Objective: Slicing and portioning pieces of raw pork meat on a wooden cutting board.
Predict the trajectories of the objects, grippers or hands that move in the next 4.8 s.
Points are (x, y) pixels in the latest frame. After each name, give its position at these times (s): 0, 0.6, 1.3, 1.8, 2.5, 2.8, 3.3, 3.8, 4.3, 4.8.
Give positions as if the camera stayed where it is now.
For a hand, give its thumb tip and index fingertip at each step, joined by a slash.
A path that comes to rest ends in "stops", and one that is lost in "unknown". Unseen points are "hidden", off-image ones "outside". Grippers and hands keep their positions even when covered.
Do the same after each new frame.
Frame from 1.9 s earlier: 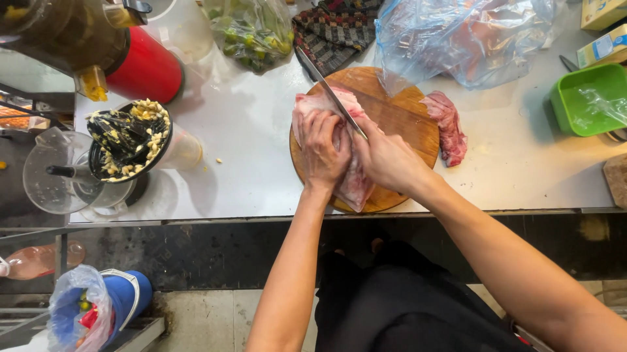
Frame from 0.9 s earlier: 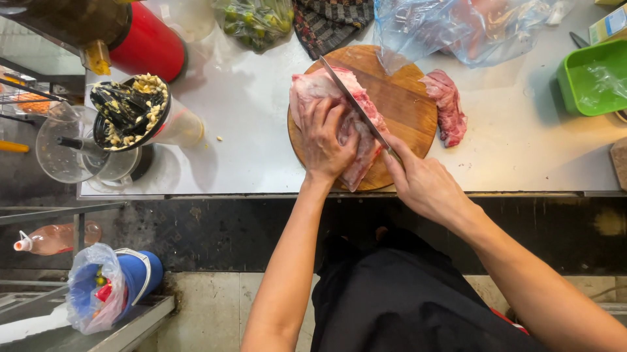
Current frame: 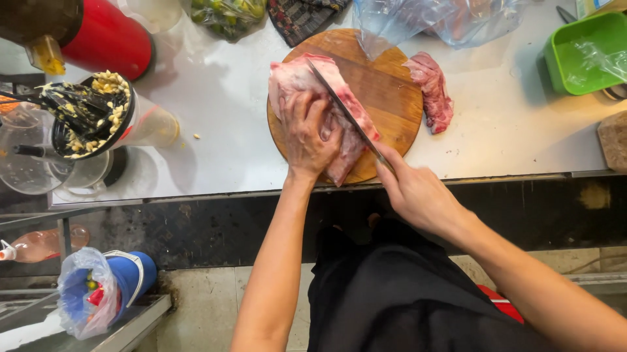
long kitchen knife: (349, 115) (362, 131) (400, 179) (351, 101) (323, 73) (335, 86) (328, 85) (317, 74) (311, 64) (322, 73)
large raw pork slab: (325, 115) (321, 112) (324, 114) (330, 110) (328, 106) (327, 106) (323, 108) (317, 105) (321, 101) (325, 100)
left hand: (337, 121)/(328, 100) (334, 123)/(327, 105) (330, 121)/(323, 106) (331, 115)/(315, 88) (317, 76)/(300, 68) (316, 76)/(300, 67) (316, 77)/(302, 70) (318, 79)/(305, 73) (315, 81)/(305, 72) (313, 81)/(303, 74)
right hand: (381, 171)/(378, 142) (394, 186)/(390, 155) (435, 234)/(429, 198) (388, 157)/(384, 133) (355, 122)/(353, 97) (367, 136)/(364, 110) (361, 133)/(358, 110) (350, 121)/(349, 105) (341, 107)/(340, 94) (358, 124)/(354, 108)

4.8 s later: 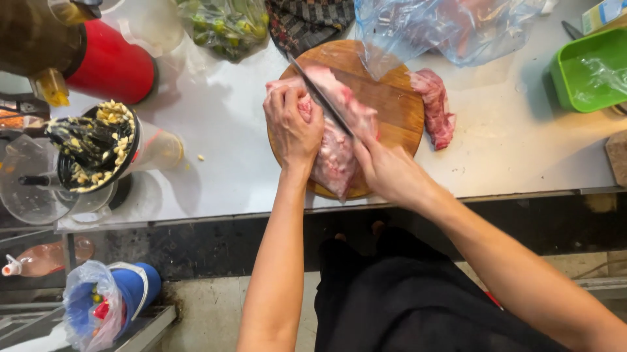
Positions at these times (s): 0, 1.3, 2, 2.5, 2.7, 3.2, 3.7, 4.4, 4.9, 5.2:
long kitchen knife: (323, 100) (370, 129) (342, 121) (373, 150) (404, 175) (490, 130) (544, 116) (336, 103) (321, 103) (330, 117)
large raw pork slab: (327, 131) (334, 136) (323, 139) (329, 145) (329, 140) (341, 141) (341, 141) (322, 146) stops
pale pink pork strip: hidden hidden (377, 123) (377, 123) (377, 123) (409, 116) (483, 104) (464, 85) stops
left hand: (313, 105)/(304, 98) (331, 134)/(318, 118) (333, 138)/(321, 122) (336, 135)/(326, 122) (337, 136)/(326, 122) (363, 110)/(383, 82) (442, 89)/(465, 82) (320, 111)/(307, 103) (320, 110)/(308, 99) (322, 109)/(309, 97)
right hand: (361, 152)/(356, 134) (409, 183)/(403, 161) (375, 170)/(373, 149) (407, 202)/(402, 176) (435, 225)/(431, 199) (510, 201)/(509, 180) (548, 184)/(544, 167) (363, 161)/(366, 137) (348, 156)/(351, 130) (360, 178)/(363, 151)

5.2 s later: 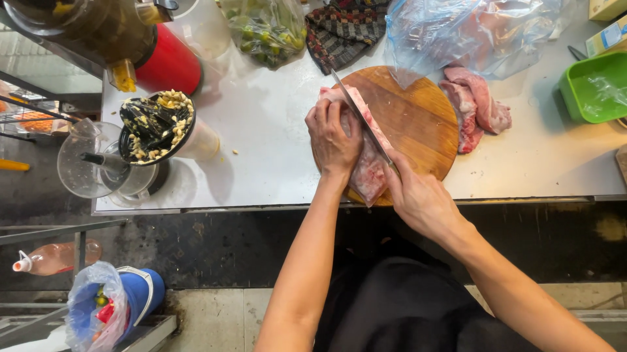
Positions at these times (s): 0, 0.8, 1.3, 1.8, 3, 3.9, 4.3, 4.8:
long kitchen knife: (363, 119) (346, 98) (380, 156) (423, 224) (352, 109) (365, 129) (353, 113) (357, 118)
right hand: (388, 175)/(391, 152) (368, 140)/(370, 122) (408, 215)/(409, 190) (457, 292)/(458, 257) (378, 158)/(380, 137) (391, 181)/(392, 156) (376, 159)/(376, 134) (382, 167)/(383, 141)

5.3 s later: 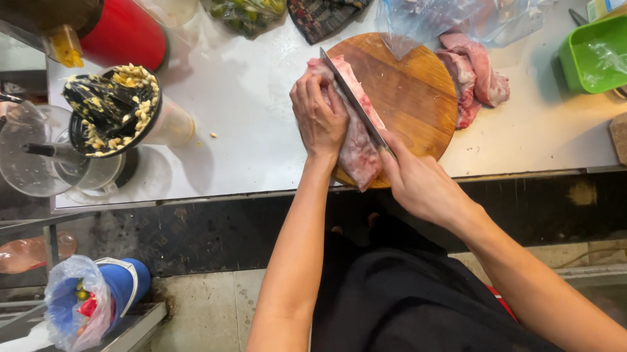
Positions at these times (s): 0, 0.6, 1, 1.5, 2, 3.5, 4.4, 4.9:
long kitchen knife: (355, 101) (424, 216) (374, 105) (345, 82) (348, 103) (335, 82) (371, 138) (418, 203)
left hand: (331, 87)/(323, 81) (327, 89)/(321, 86) (320, 85)/(317, 78) (322, 95)/(313, 78) (325, 90)/(314, 81) (326, 100)/(318, 87) (338, 119)/(330, 103) (333, 120)/(326, 104)
right hand: (383, 155)/(382, 125) (462, 277)/(459, 237) (407, 174)/(403, 144) (376, 140)/(375, 114) (373, 154)/(372, 128) (362, 130)/(363, 109) (406, 194)/(402, 168) (456, 258)/(450, 223)

